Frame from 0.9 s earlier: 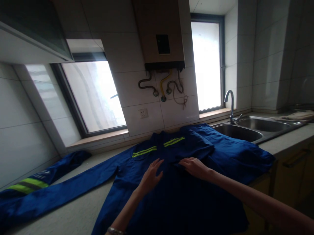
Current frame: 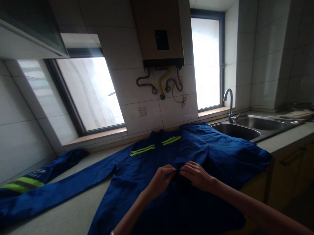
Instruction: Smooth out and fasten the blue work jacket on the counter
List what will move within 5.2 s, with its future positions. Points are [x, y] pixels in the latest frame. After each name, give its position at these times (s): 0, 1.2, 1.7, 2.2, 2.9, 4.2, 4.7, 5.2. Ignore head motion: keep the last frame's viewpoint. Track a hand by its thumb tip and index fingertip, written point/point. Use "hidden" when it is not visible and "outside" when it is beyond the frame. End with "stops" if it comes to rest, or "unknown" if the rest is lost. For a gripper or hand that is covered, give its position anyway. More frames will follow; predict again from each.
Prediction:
blue work jacket with reflective stripes: [164, 183] [165, 184] [165, 185] [165, 185] [165, 185] hidden hidden [163, 172]
left hand: [176, 172]/[180, 176] [174, 175]/[180, 181] [173, 177]/[180, 182] [173, 176]/[179, 182] [178, 175]/[178, 176] [145, 165]/[148, 166] [145, 174]/[145, 167] [144, 174]/[144, 166]
right hand: [185, 174]/[180, 174] [188, 177]/[180, 173] [189, 178]/[178, 173] [189, 175]/[178, 172] [179, 172]/[177, 171] unknown

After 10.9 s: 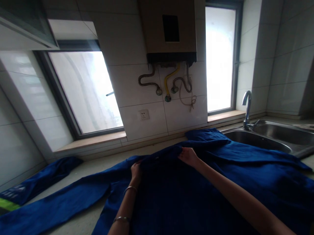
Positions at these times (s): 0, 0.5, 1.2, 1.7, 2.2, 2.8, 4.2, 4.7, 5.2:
blue work jacket with reflective stripes: [167, 195] [167, 195] [168, 194] [167, 195] [168, 195] [167, 195] [168, 187] stops
right hand: [182, 149]/[181, 149] [180, 148]/[179, 151] [175, 161]/[176, 164] [175, 157]/[173, 154] [177, 153]/[176, 156] [173, 157]/[175, 150] [178, 140]/[175, 138] [173, 143]/[171, 142] [170, 144]/[172, 139]

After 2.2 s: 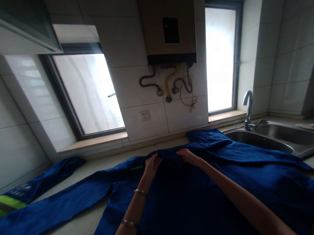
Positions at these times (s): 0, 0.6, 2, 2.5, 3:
blue work jacket with reflective stripes: [168, 195] [168, 195] [169, 187] stops
left hand: [158, 154]/[157, 153] [153, 152]/[158, 154] [146, 144]/[149, 147] unknown
right hand: [177, 154]/[177, 156] [174, 157]/[176, 151] [178, 141]/[175, 139] [174, 143]/[172, 142] [171, 144]/[173, 139]

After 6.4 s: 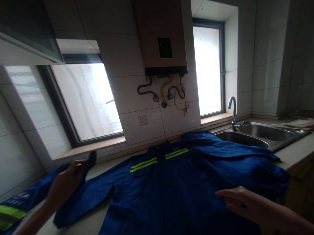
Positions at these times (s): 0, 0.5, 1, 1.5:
right hand: [233, 208]/[219, 195] [182, 186]/[177, 173] [183, 188]/[177, 184] [183, 184]/[177, 185]

